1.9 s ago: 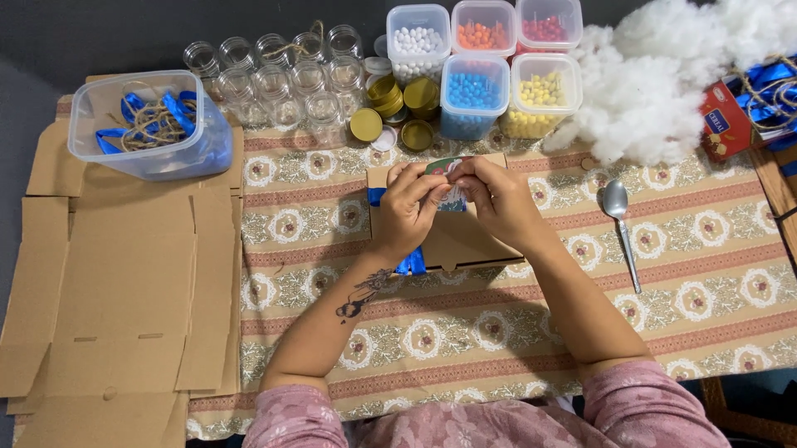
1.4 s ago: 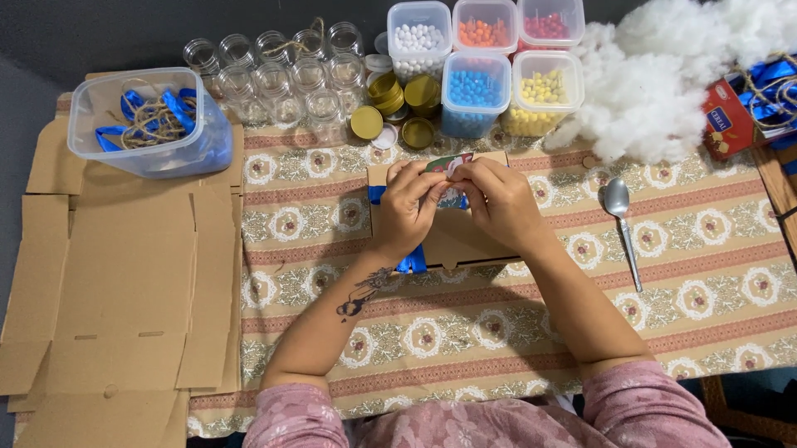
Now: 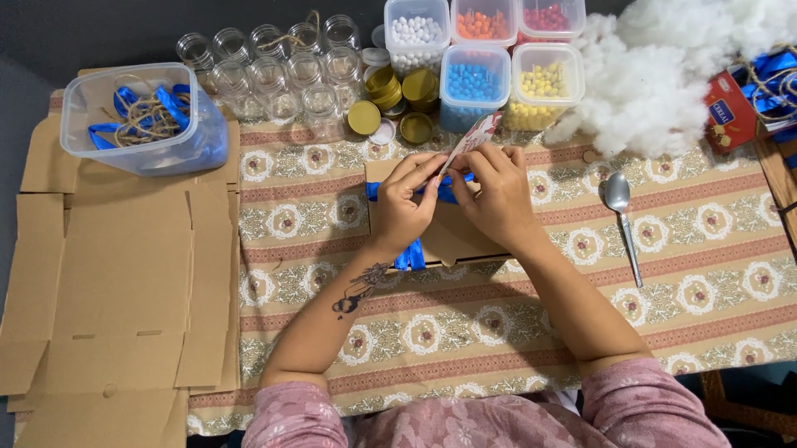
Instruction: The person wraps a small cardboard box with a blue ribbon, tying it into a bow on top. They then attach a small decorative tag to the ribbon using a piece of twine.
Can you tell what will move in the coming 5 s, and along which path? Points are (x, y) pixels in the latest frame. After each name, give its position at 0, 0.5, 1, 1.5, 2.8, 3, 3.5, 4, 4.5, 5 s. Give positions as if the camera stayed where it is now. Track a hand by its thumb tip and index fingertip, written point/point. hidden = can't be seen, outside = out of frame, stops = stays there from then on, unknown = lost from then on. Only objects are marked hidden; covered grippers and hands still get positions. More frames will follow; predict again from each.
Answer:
decorative gift tag: (470, 142) (471, 146) (480, 145) (483, 143) (494, 228) (486, 227) (468, 217) (465, 207) stops
left hand: (437, 177)/(450, 156) (437, 175)/(447, 157) (435, 172)/(449, 163) (428, 163)/(442, 156) (439, 180)/(433, 181) (441, 176)/(439, 172) (438, 177)/(440, 169) (429, 172)/(433, 174) (432, 174)/(431, 176) (434, 157)/(433, 161)
right hand: (452, 168)/(456, 169) (448, 170)/(446, 169) (452, 171)/(452, 168) (450, 170)/(447, 154) (480, 203)/(480, 199) (474, 201)/(475, 197) (459, 186)/(459, 175) (459, 187)/(456, 179) stops

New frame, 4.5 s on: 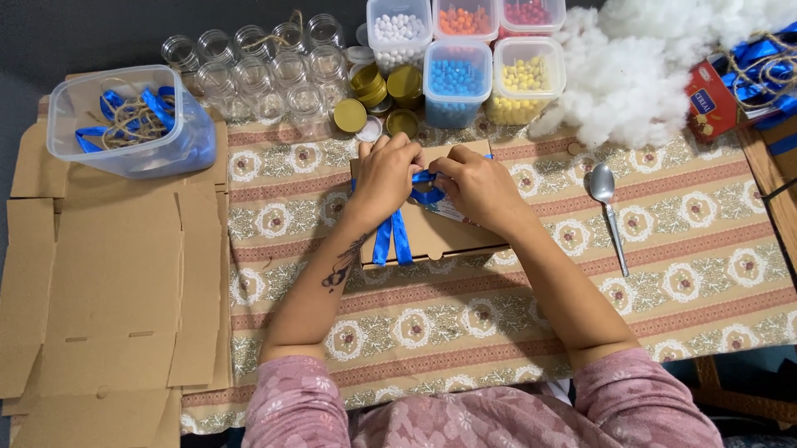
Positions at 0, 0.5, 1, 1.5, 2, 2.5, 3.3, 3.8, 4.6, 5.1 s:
left hand: (418, 169)/(416, 170) (418, 151)/(417, 156) (411, 145)/(416, 147) (416, 147)/(415, 150) (421, 161)/(422, 162) (426, 161)/(424, 159) (433, 155)/(431, 153) (426, 148)/(431, 146) (440, 171)/(445, 162) (435, 160)/(433, 155)
right hand: (443, 181)/(437, 172) (445, 179)/(435, 171) (443, 171)/(437, 162) (442, 173)/(439, 168) (451, 171)/(440, 171) (453, 169)/(441, 172) (449, 170)/(443, 170) (450, 172)/(449, 172) (446, 159)/(439, 158) (443, 165)/(445, 164)

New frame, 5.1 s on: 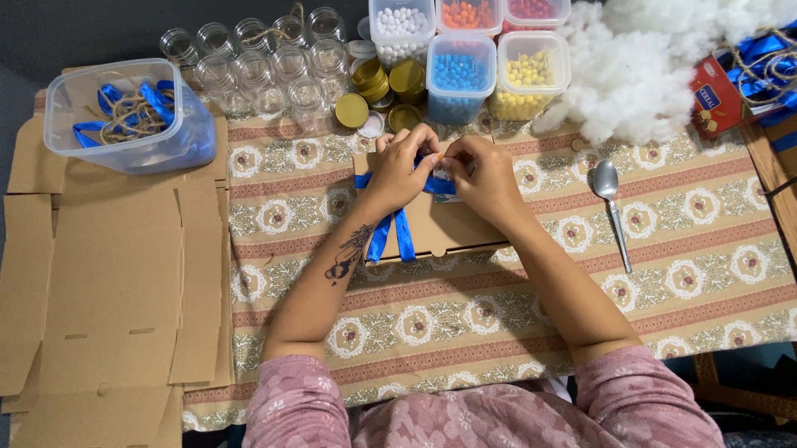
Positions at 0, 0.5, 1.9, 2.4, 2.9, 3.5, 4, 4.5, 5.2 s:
left hand: (438, 157)/(436, 151) (433, 162)/(434, 156) (413, 161)/(416, 166) (438, 170)/(441, 165) (432, 173)/(431, 169) (419, 162)/(419, 156) (358, 197)/(343, 163) (365, 202)/(342, 171) (375, 216)/(345, 181)
right hand: (446, 161)/(448, 160) (439, 169)/(442, 165) (454, 175)/(446, 149) (491, 166)/(488, 152) (482, 177)/(480, 157) (492, 167)/(487, 149) (480, 169)/(474, 157) (520, 177)/(507, 153) (518, 181)/(511, 170)

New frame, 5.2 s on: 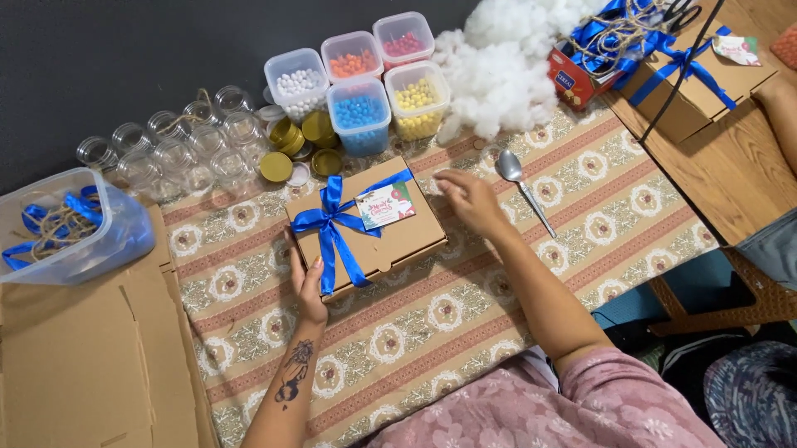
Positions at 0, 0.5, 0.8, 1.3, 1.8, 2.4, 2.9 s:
cardboard gift box with blue ribbon: (367, 227) (367, 227) (367, 227) (367, 227) (367, 227) (438, 206) (488, 160)
decorative gift tag: (385, 205) (385, 205) (385, 205) (385, 205) (385, 205) (464, 183) (506, 137)
metal spoon: (527, 192) (514, 186) (491, 150) (371, 92) stops
left hand: (320, 252)/(285, 229) (317, 260)/(291, 243) (325, 255)/(294, 229) (326, 257)/(298, 233) (318, 251)/(288, 223) (401, 236)/(356, 198) (452, 189)/(411, 159)
right hand: (437, 186)/(430, 179) (510, 196)/(520, 193) (490, 154)/(489, 145) (378, 94)/(369, 87) (433, 165)/(424, 156) (509, 198)/(501, 176) (563, 141)/(545, 132)

